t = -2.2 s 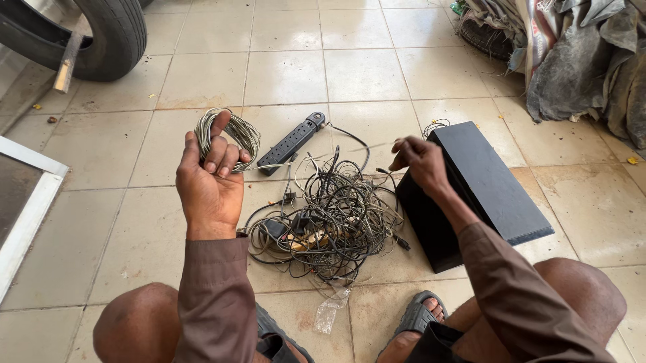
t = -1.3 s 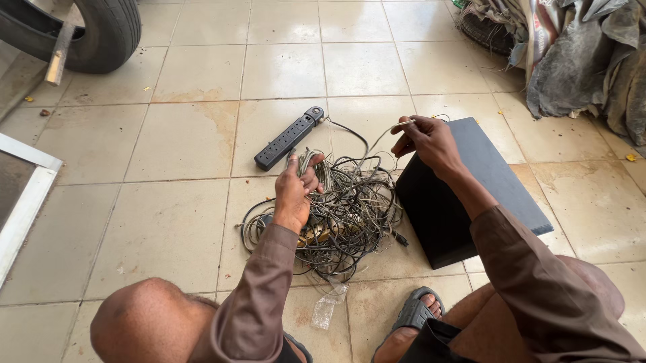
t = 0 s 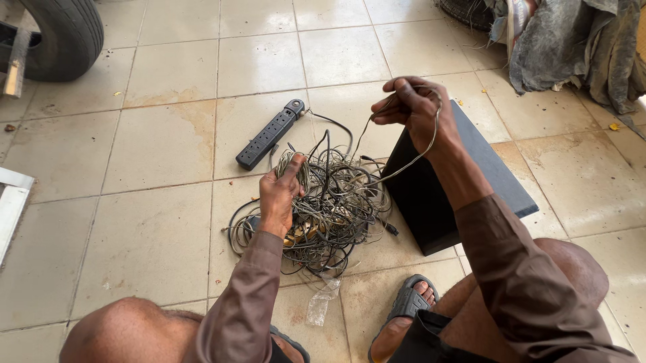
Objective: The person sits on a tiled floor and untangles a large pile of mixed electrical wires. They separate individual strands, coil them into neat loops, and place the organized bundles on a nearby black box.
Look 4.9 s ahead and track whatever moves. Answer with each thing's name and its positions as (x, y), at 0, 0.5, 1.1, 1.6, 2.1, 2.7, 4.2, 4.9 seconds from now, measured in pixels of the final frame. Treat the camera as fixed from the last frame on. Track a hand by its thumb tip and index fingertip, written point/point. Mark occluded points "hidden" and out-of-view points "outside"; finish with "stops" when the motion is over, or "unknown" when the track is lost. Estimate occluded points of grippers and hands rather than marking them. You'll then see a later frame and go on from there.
coil of thin grey-green wire: (293, 171) (330, 189) (311, 185) (315, 184) (314, 176) (295, 169) (275, 156) (321, 178)
black three-pin plug with cord: hidden hidden hidden hidden (353, 199) (352, 174) (350, 191) (352, 201)
left hand: (300, 161)/(305, 164) (343, 189)/(335, 192) (328, 183)/(319, 191) (332, 184)/(326, 188) (328, 179)/(321, 187) (312, 168)/(308, 178) (289, 152)/(286, 166) (330, 196)/(325, 188)
right hand: (399, 80)/(386, 87) (413, 68)/(394, 80) (415, 179)/(401, 151) (409, 125)/(403, 112) (344, 174)/(344, 169) (364, 183)/(360, 179) (349, 186)/(353, 184) (350, 192)/(345, 187)

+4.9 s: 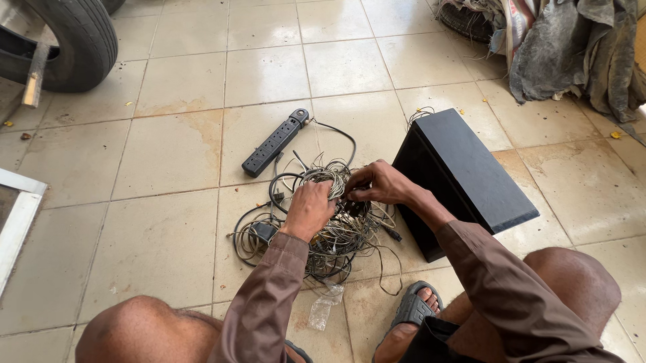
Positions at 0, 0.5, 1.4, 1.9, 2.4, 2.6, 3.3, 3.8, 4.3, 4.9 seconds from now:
coil of thin grey-green wire: (323, 184) (313, 177) (313, 167) (321, 171) (296, 164) (295, 163) (300, 160) (309, 162) (287, 163) (292, 162)
black three-pin plug with cord: (353, 206) (347, 198) (341, 176) (354, 188) (334, 172) (332, 170) (343, 165) (355, 170) (327, 153) (345, 160)
left hand: (332, 201)/(327, 193) (333, 186)/(311, 188) (335, 175)/(315, 168) (342, 187)/(326, 169) (321, 169)/(298, 163) (318, 167)/(307, 169) (322, 165)/(314, 167) (330, 171)/(325, 171) (302, 160)/(303, 163) (306, 155)/(309, 165)
right hand: (351, 197)/(346, 192) (360, 204)/(344, 182) (349, 174)/(351, 167) (357, 175)/(353, 172) (347, 177)/(346, 170) (346, 180)/(345, 171) (357, 168)/(355, 164) (364, 158)/(356, 163) (348, 173)/(341, 158) (377, 174)/(378, 145)

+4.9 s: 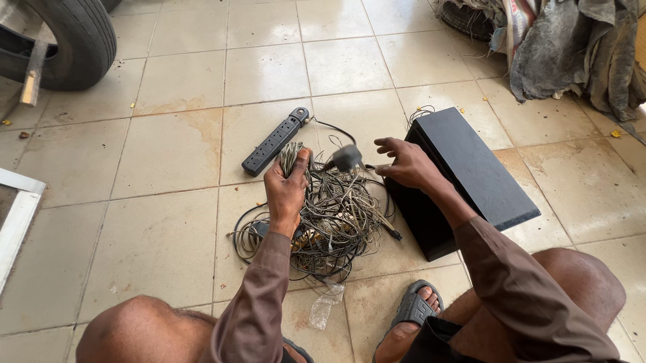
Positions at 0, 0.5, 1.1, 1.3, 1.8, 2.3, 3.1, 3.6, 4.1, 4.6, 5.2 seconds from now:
coil of thin grey-green wire: (293, 161) (274, 106) (142, 64) (202, 119) (257, 139) (272, 93) (293, 145) (289, 154) (332, 183) (343, 194) (318, 182)
black three-pin plug with cord: (346, 158) (385, 248) (385, 248) (385, 248) hidden hidden hidden hidden hidden hidden hidden
left hand: (306, 154)/(310, 164) (267, 94)/(290, 94) (98, 37)/(143, 39) (185, 93)/(211, 96) (251, 116)/(271, 121) (269, 66)/(291, 76) (285, 129)/(305, 129) (250, 138)/(296, 138) (322, 164)/(350, 178) (338, 175)/(359, 194) (304, 162)/(331, 170)
right hand: (378, 172)/(378, 143) (355, 169)/(344, 146) (387, 129)/(385, 154) (425, 16)/(422, 60) outside/(395, 1) outside (342, 169)/(331, 148) (345, 184)/(343, 189) (366, 158)/(382, 165) (362, 149)/(357, 161) (328, 206)/(320, 202)

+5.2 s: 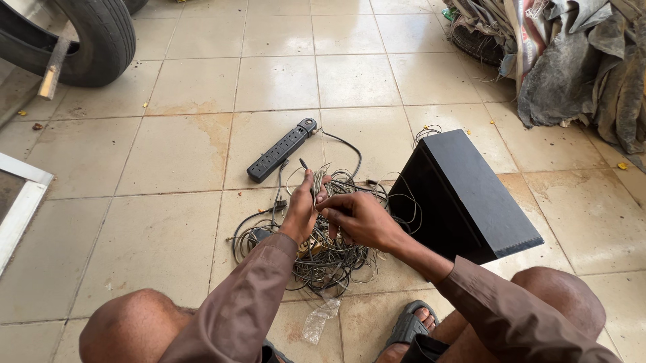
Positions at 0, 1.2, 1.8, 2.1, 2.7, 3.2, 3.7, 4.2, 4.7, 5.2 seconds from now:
coil of thin grey-green wire: (319, 190) (273, 155) (279, 171) (304, 191) (351, 217) (305, 184) (266, 145) (321, 171) (346, 214) (346, 192)
left hand: (306, 168)/(332, 178) (252, 137)/(277, 136) (264, 143)/(296, 157) (303, 168)/(322, 185) (350, 202)/(362, 219) (298, 158)/(312, 167) (236, 131)/(266, 123) (298, 150)/(320, 161) (345, 203)/(351, 222) (342, 178)/(346, 194)
right hand: (327, 214)/(319, 209) (333, 219)/(324, 217) (371, 172)/(384, 179) (387, 161)/(404, 166) (364, 155)/(359, 164) (346, 231)/(318, 211) (362, 224)/(349, 226) (370, 171)/(357, 166) (346, 200)/(334, 199) (356, 167)/(359, 177)

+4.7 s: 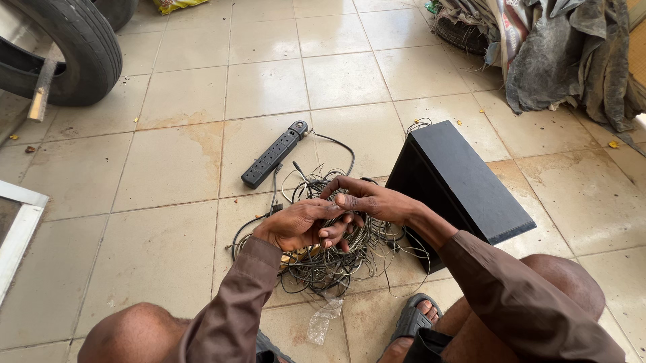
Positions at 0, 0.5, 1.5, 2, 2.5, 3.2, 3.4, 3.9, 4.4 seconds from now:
coil of thin grey-green wire: (339, 214) (338, 192) (343, 200) (343, 204) (339, 200) (398, 136) (449, 114) (477, 102) (346, 179)
left hand: (338, 202)/(344, 221) (333, 178)/(340, 194) (349, 199)/(337, 191) (339, 188)/(324, 181) (338, 184)/(320, 189) (350, 195)/(354, 210) (367, 213)/(360, 222) (343, 190)/(345, 192) (260, 144)/(265, 147)
right hand: (337, 199)/(328, 200) (347, 167)/(350, 177) (338, 182)/(352, 213) (344, 178)/(344, 204) (345, 178)/(355, 201) (428, 106)/(418, 129) (494, 92)/(473, 107) (518, 86)/(471, 101) (336, 194)/(354, 196)

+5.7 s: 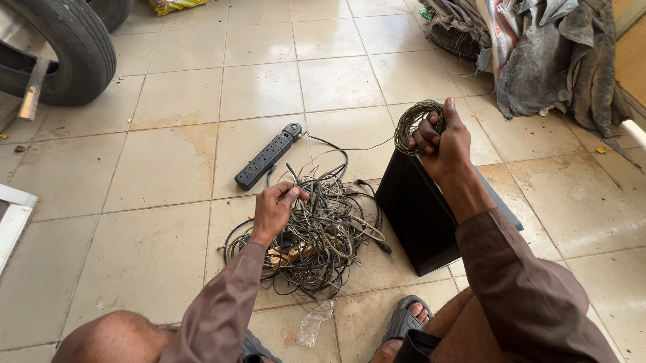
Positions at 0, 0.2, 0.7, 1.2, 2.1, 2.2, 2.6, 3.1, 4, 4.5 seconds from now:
coil of thin grey-green wire: (419, 128) (405, 134) (372, 159) (345, 182) (355, 168) (366, 151) (408, 117) (393, 126) (316, 204) (329, 189)
left hand: (298, 190)/(304, 196) (253, 131)/(266, 139) (239, 150)/(245, 155) (318, 188)/(314, 172) (289, 170)/(287, 176) (291, 172)/(290, 177) (327, 188)/(321, 190) (360, 231)/(356, 227) (303, 179)/(304, 180) (337, 187)/(332, 186)
right hand: (455, 98)/(435, 120) (435, 101)/(419, 125) (382, 121)/(381, 149) (346, 145)/(354, 173) (369, 129)/(367, 159) (390, 117)/(380, 143) (481, 95)/(425, 111) (433, 112)/(390, 122) (323, 186)/(340, 214) (343, 154)/(352, 183)

